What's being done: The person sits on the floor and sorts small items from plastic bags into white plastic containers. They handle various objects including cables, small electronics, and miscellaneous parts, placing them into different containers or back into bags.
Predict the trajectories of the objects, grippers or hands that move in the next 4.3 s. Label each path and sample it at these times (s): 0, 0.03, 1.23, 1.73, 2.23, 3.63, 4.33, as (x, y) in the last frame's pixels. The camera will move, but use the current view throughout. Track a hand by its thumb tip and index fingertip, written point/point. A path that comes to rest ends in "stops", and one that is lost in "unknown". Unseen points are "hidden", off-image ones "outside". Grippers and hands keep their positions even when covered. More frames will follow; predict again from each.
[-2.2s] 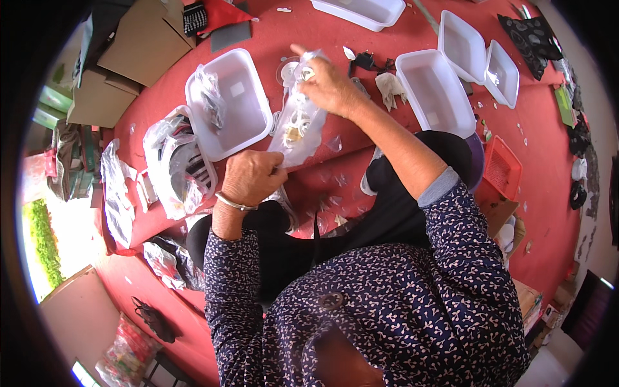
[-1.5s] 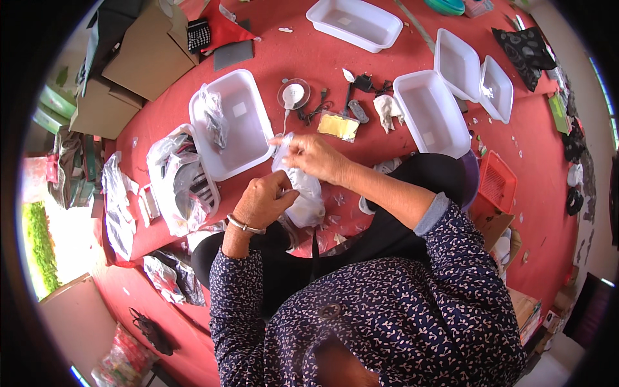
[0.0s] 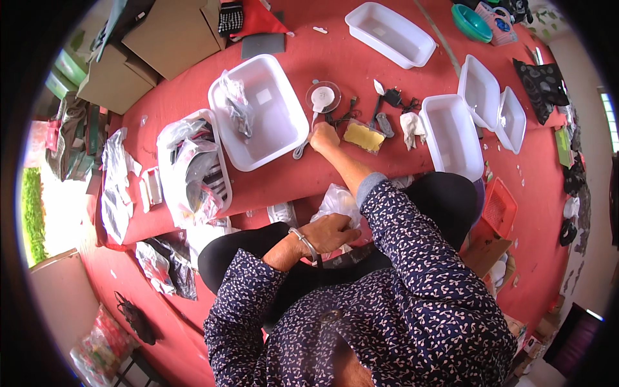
translucent plastic bag of small items: (339, 205) (341, 203) (339, 144) (330, 143) (325, 158) (329, 158) (339, 154)
round white charging pad with cable: (323, 97) (328, 95) (379, 108) (262, 126) (196, 156) (267, 136) (267, 136)
left hand: (357, 234)/(344, 235) (358, 233)/(345, 234) (347, 167)/(342, 161) (363, 172)/(352, 168) (374, 173)/(377, 158) (360, 197)/(357, 187) (350, 192)/(343, 187)
right hand: (314, 133)/(316, 138) (318, 130)/(319, 135) (394, 86)/(394, 98) (283, 89)/(286, 100) (239, 122)/(236, 128) (287, 114)/(290, 113) (270, 112)/(264, 103)

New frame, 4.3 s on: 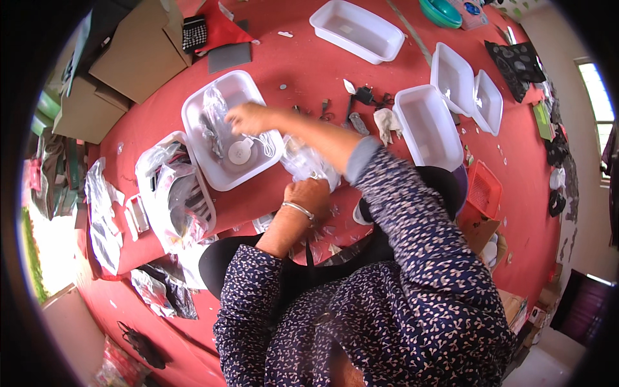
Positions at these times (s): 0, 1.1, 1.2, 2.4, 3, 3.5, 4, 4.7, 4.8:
translucent plastic bag of small items: (309, 163) (308, 168) (308, 167) (311, 169) (295, 156) (295, 157) (291, 155) (298, 156) (298, 157)
black power adapter with cord: (365, 96) (372, 82) (369, 70) (378, 55) (359, 82) (307, 119) (294, 143) (304, 113) (299, 123)
left hand: (325, 198)/(318, 193) (333, 185)/(320, 191) (337, 185)/(323, 192) (301, 139)/(302, 137) (277, 160)/(273, 138) (295, 189)/(291, 186) (306, 192)/(303, 185) (305, 204)/(297, 201) (303, 200)/(296, 197)
right hand: (239, 129)/(231, 121) (369, 84)/(371, 78) (365, 71)/(366, 68) (388, 47)/(366, 46) (368, 67)/(355, 71) (303, 118)/(300, 114) (293, 147)/(301, 144) (302, 115)/(311, 106) (301, 124)/(308, 119)

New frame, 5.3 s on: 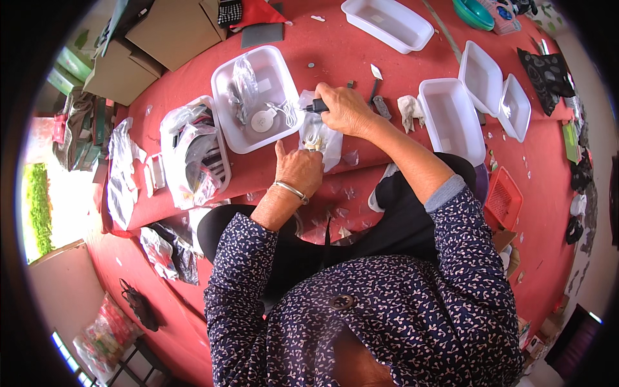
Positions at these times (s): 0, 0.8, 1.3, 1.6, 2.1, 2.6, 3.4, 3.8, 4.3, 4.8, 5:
translucent plastic bag of small items: (320, 137) (323, 130) (315, 128) (311, 127) (319, 121) (322, 138) (335, 144) (344, 138) (342, 138) (331, 144) (347, 141)
black power adapter with cord: (318, 105) (329, 100) (329, 122) (319, 123) (331, 126) (317, 149) (320, 168) hidden hidden hidden hidden
bundled black cable: (336, 91) (336, 91) (336, 91) (336, 91) (336, 91) (336, 91) (336, 91) (335, 97) (328, 97) (321, 86) (336, 77)
left hand: (319, 167)/(312, 164) (343, 188)/(333, 171) (332, 177)/(323, 168) (323, 174)/(320, 165) (314, 174)/(314, 167) (317, 172)/(319, 169) (319, 187)/(307, 188) (337, 181)/(327, 183) stops
right hand: (328, 111)/(324, 99) (331, 101)/(339, 98) (328, 125)/(338, 116) (327, 130)/(330, 112) (323, 149)/(322, 142) (315, 111)/(313, 103) (344, 101)/(347, 105) (357, 88)/(358, 93) (350, 97)/(346, 94) (319, 96)/(324, 97) (333, 81)/(335, 84)

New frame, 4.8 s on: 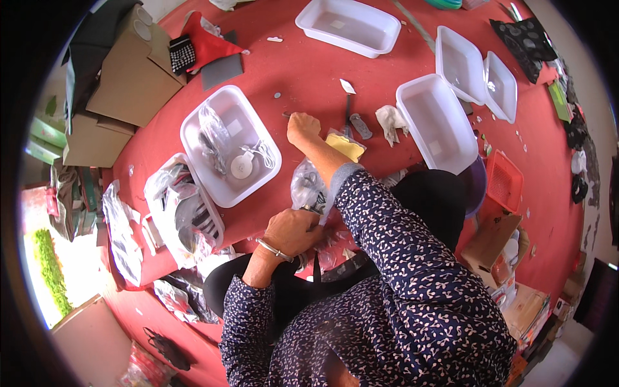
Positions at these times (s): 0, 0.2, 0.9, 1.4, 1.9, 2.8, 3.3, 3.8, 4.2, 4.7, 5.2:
translucent plastic bag of small items: (309, 188) (325, 181) (319, 203) (309, 196) (305, 199) (301, 203) (300, 200) (314, 161) (314, 171) (308, 156) (306, 157)
bundled black cable: (291, 116) (303, 105) (298, 172) (306, 179) (311, 187) (304, 192) (305, 186) hidden hidden hidden hidden
yellow packet with red-and-white printed side: (345, 146) (345, 146) (345, 146) (345, 146) (347, 150) (323, 113) (316, 132) stops
left hand: (320, 228)/(312, 228) (319, 227)/(311, 227) (303, 226)/(290, 223) (291, 228)/(281, 227) (269, 215)/(259, 219) (280, 215)/(274, 216) (275, 211)/(265, 213) (293, 198)/(283, 199) (298, 188)/(299, 181) (307, 199)/(306, 196) (307, 199)/(307, 192)
right hand: (292, 126)/(297, 125) (301, 110)/(304, 112) (303, 189)/(303, 184) (317, 168)/(316, 163) (346, 131)/(345, 128) (336, 123)/(336, 125) (317, 167)/(318, 161) (335, 116)/(338, 121) (306, 146)/(311, 151) (318, 112)/(320, 118) (316, 119)/(319, 121)

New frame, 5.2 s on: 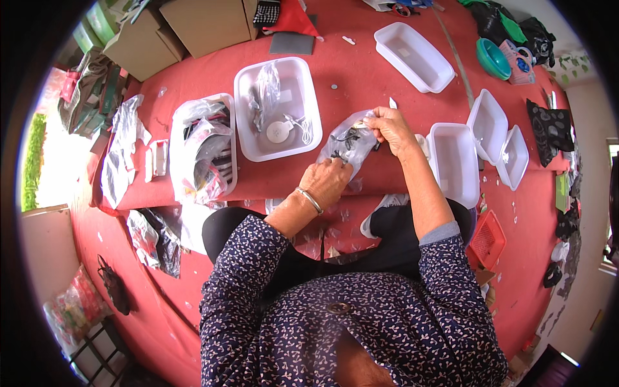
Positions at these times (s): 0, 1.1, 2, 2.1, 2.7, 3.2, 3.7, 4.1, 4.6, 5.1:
translucent plastic bag of small items: (349, 143) (350, 144) (341, 152) (341, 151) (346, 170) (338, 169) (338, 165) (333, 173) (338, 172) (332, 167)
left hand: (336, 177)/(340, 172) (327, 169)/(326, 164) (316, 165)/(318, 159) (316, 165)/(319, 159) (341, 159)/(341, 153) (331, 147)/(329, 142) (324, 143)/(324, 137) (335, 139)/(334, 141) (355, 151)/(352, 148) (325, 142)/(321, 141)
right hand: (368, 117)/(370, 119) (364, 147)/(364, 147) (359, 135)/(367, 107) (356, 137)/(362, 109) (350, 154)/(350, 155) (345, 153)/(342, 133) (350, 136)/(346, 144) (330, 166)/(327, 161) (331, 150)/(327, 150) (326, 143)/(324, 142)

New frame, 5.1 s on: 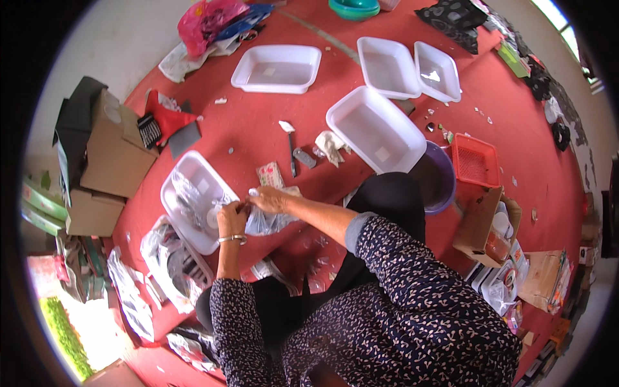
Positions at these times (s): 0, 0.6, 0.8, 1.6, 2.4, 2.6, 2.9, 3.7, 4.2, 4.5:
left hand: (246, 205)/(244, 205) (259, 207)/(260, 204) (262, 206)/(259, 210) (249, 205)/(254, 213) (243, 206)/(248, 213) (245, 209)/(249, 214) (243, 208)/(248, 212) (233, 208)/(236, 208) (244, 203)/(248, 206) (236, 204)/(242, 203)
right hand: (249, 204)/(249, 203) (247, 190)/(249, 190) (252, 193)/(245, 187) (257, 205)/(251, 200) (256, 209)/(242, 207) (249, 211)/(244, 209) (243, 204)/(249, 208) (266, 195)/(265, 195) (247, 199)/(246, 198) (244, 209)/(249, 206)

